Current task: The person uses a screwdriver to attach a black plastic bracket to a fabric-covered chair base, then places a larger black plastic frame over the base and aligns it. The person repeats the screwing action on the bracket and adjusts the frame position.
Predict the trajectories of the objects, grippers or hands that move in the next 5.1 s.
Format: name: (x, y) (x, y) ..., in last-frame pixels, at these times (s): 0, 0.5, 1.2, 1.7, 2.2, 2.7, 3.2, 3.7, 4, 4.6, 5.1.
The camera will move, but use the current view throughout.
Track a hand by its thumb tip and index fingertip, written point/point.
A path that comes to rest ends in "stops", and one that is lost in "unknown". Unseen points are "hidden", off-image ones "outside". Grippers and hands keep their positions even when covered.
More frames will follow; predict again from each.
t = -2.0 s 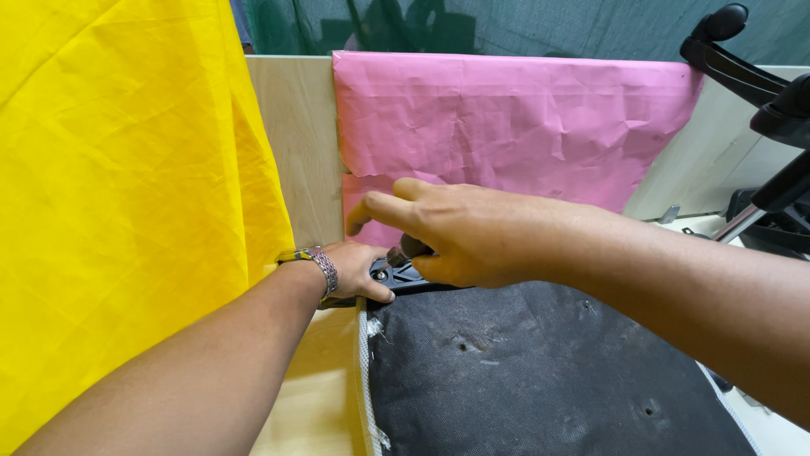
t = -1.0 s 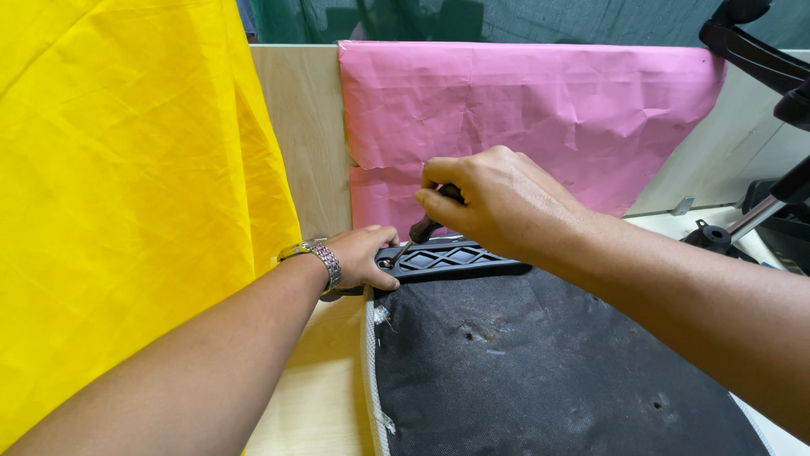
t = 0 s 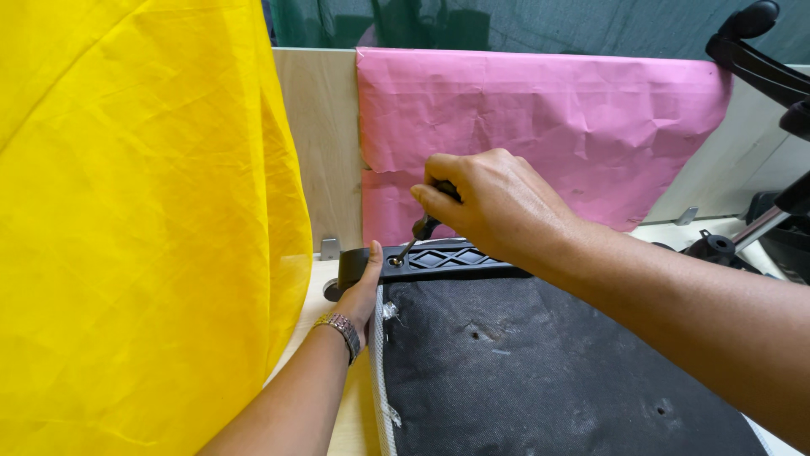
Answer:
black-handled screwdriver: (424, 227) (422, 231) (410, 217) (422, 211) (418, 207) (416, 208) (422, 206) (422, 208) (419, 206) (409, 208) (417, 211)
left hand: (372, 244)/(401, 277) (393, 244)/(382, 270) (388, 239)/(382, 262) (387, 241)/(381, 261) (383, 242)/(375, 264) stops
right hand: (419, 189)/(438, 199) (421, 215)/(432, 195) (423, 210)/(403, 196) (431, 197)/(402, 167) (439, 189)/(392, 160) (407, 162)/(436, 166) (424, 136)/(444, 161) (421, 140)/(443, 164) (413, 135)/(434, 156) (414, 190)/(398, 169) (417, 203)/(356, 175)

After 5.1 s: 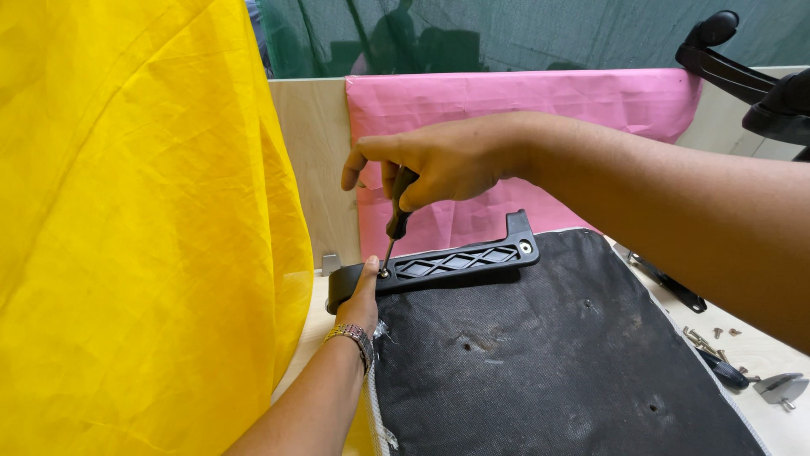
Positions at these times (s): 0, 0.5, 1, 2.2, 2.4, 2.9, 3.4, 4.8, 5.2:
black-handled screwdriver: (397, 223) (397, 221) (395, 221) (402, 219) (400, 226) (401, 225) (409, 220) (416, 220) (419, 221)
small metal screw: (383, 272) (387, 272) (387, 272) (389, 275) (390, 276) (392, 275) (391, 272) (425, 274) (423, 273)
left hand: (376, 259)/(373, 278) (376, 258)/(369, 281) (377, 258)/(368, 284) (378, 263)/(369, 292) (378, 264)/(367, 294) (380, 262)/(365, 298) (378, 260)/(369, 290) (367, 259)/(359, 285) (366, 258)/(361, 282)
right hand: (396, 215)/(341, 194) (409, 203)/(364, 182) (414, 201)/(359, 193) (388, 175)/(381, 168) (409, 203)/(373, 195) (381, 205)/(371, 182) (404, 179)/(382, 157) (416, 206)/(374, 185) (422, 204)/(407, 186)

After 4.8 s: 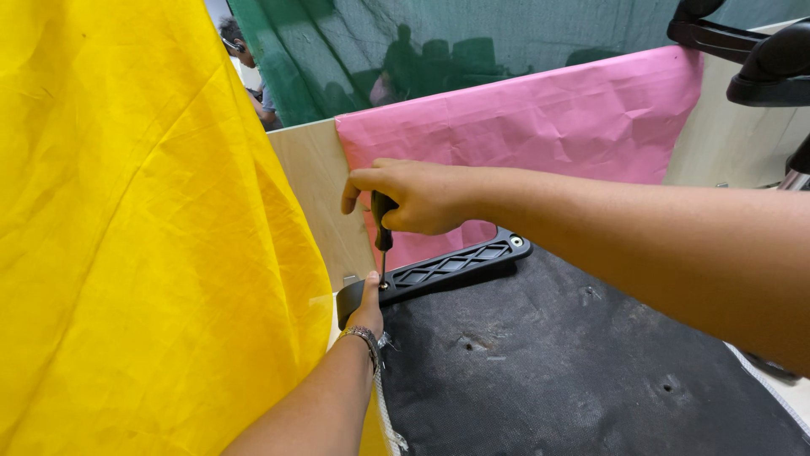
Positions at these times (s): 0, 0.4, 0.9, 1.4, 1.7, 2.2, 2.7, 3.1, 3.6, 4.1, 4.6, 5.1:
left hand: (375, 273)/(376, 298) (374, 272)/(376, 294) (377, 272)/(375, 298) (379, 272)/(372, 300) (374, 273)/(371, 309) (372, 276)/(369, 313) (394, 300)/(388, 294) (388, 301)/(388, 301) (359, 304)/(344, 298) (407, 253)/(399, 287) (390, 251)/(394, 279) (382, 265)/(386, 287)
right hand: (381, 225)/(342, 211) (387, 222)/(375, 207) (379, 208)/(407, 196) (402, 216)/(389, 202) (382, 201)/(394, 193) (386, 213)/(374, 187) (435, 277)/(408, 247) (420, 293)/(410, 259) (419, 295)/(412, 259) (423, 305)/(411, 265) (385, 291)/(393, 275) (377, 296)/(391, 279)

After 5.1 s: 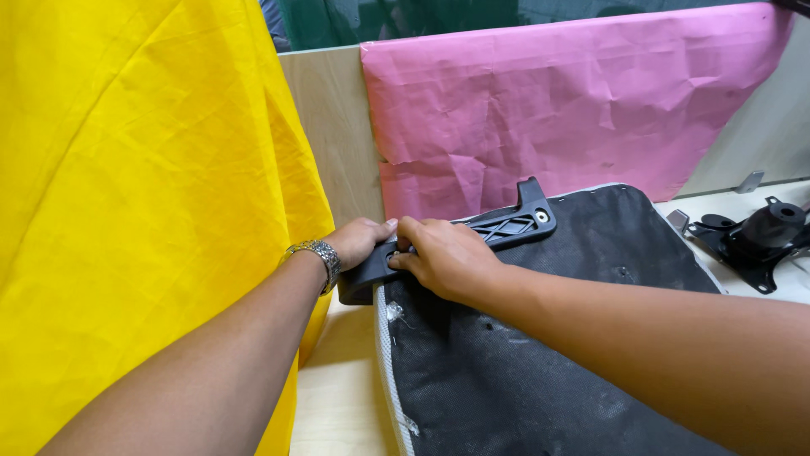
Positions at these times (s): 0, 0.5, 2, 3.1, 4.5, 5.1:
left hand: (393, 227)/(395, 250) (385, 235)/(388, 250) (394, 236)/(391, 253) (394, 240)/(394, 255) (380, 249)/(385, 261) (386, 254)/(391, 269)
right hand: (391, 263)/(406, 245) (391, 259)/(402, 241) (382, 261)/(410, 250) (389, 262)/(401, 255) (387, 269)/(391, 256) (376, 277)/(393, 271)

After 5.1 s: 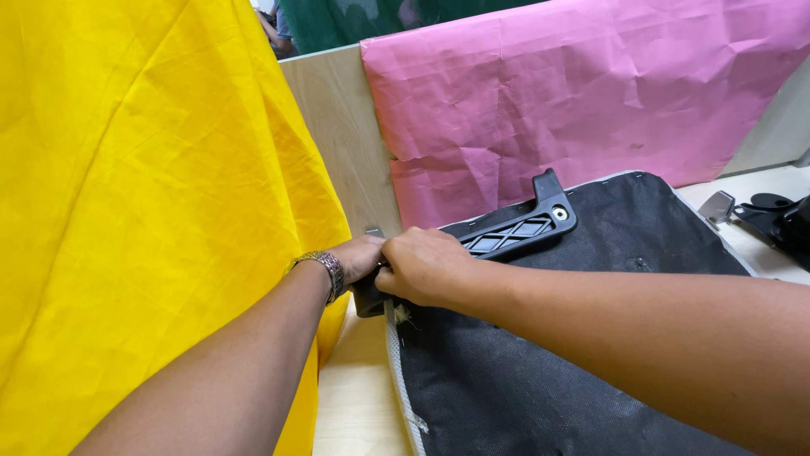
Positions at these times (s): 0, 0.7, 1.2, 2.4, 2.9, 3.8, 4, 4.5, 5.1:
black-handled screwdriver: hidden (644, 348) (655, 395) outside outside hidden hidden hidden (624, 248)
black plastic armrest frame: (470, 243) (475, 259) (472, 283) (484, 307) (503, 275) (503, 275) (503, 275) (490, 283) (496, 303)
small metal screw: hidden (544, 295) (545, 331) (710, 284) (795, 311) hidden hidden hidden hidden
left hand: (401, 247)/(407, 262) (447, 289)/(423, 239) (453, 356)/(434, 316) (627, 332)/(610, 280) (746, 374)/(732, 324) (740, 368)/(727, 297) (739, 304)/(716, 280) (559, 275)/(532, 306) (581, 348)/(542, 341)
right hand: (387, 272)/(404, 265) (544, 275)/(545, 296) (556, 317)/(565, 340) (723, 280)/(728, 294) (809, 311)/(805, 317) (769, 296)/(778, 284) (779, 333)/(784, 330) (771, 344)/(717, 314) (639, 273)/(618, 244)

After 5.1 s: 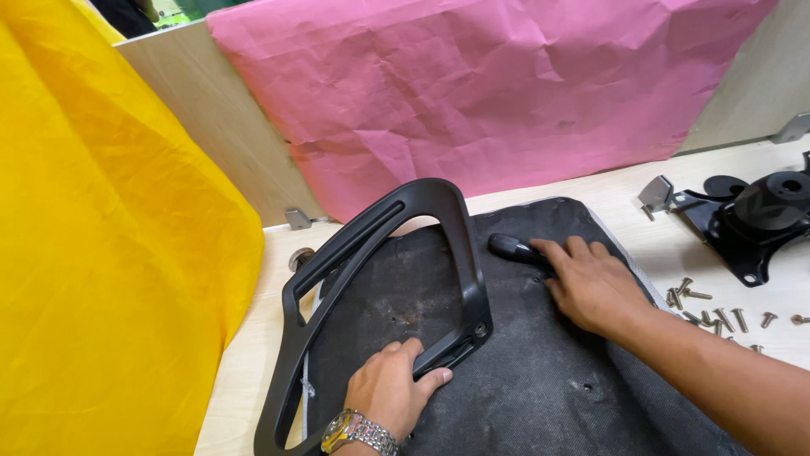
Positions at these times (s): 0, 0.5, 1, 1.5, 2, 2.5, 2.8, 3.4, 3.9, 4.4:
black-handled screwdriver: (532, 255) (723, 303) (725, 313) stops
black plastic armrest frame: (373, 317) (383, 301) (379, 308) (353, 311) (351, 356) (358, 381) (361, 368) (365, 369) (391, 354) (446, 361)
black fabric-covered chair seat: (491, 348) (491, 348) (491, 348) (486, 351) (388, 384) (388, 384) (388, 384) (387, 397) (392, 384) (378, 392)
left hand: (451, 375)/(420, 360) (450, 375)/(419, 360) (451, 375)/(430, 354) (419, 385)/(400, 362) (414, 448)/(394, 420) (289, 399)/(274, 350) (267, 372)/(266, 371) (245, 376)/(264, 383) (265, 364)/(289, 370) (330, 385)/(335, 393)
right hand: (553, 281)/(540, 243) (725, 321)/(731, 305) (650, 322)/(656, 293) (595, 328)/(605, 286) (572, 300)/(560, 295) (487, 344)/(495, 342) (480, 344)/(488, 343) (464, 386)/(524, 327) (469, 367)/(534, 302) (548, 380)/(604, 305)

